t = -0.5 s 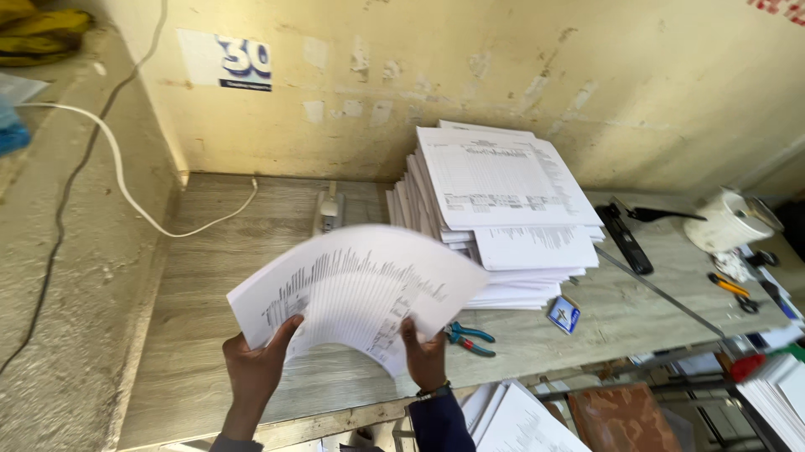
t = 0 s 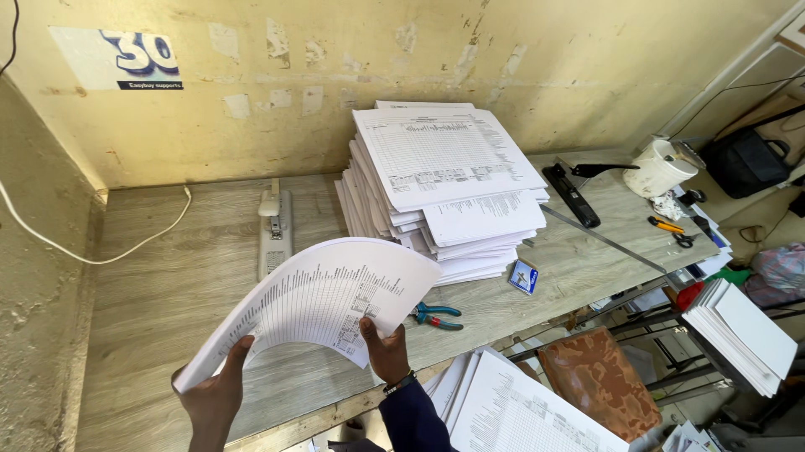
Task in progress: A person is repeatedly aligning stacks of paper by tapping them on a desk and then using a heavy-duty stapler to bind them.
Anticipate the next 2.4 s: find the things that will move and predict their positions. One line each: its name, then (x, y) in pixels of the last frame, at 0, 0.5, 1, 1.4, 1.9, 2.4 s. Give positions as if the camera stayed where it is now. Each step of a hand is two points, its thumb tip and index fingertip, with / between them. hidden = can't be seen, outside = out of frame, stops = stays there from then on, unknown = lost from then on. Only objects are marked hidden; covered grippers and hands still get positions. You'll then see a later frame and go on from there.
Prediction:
left hand: (248, 337)/(237, 343) (255, 340)/(244, 349) (250, 338)/(227, 331) (249, 330)/(230, 325) (247, 326)/(240, 324) (244, 325)/(241, 325)
right hand: (364, 321)/(363, 311) (366, 319)/(366, 308) (366, 324)/(368, 320) (371, 315)/(371, 309) (365, 326)/(362, 319) (368, 324)/(367, 330)

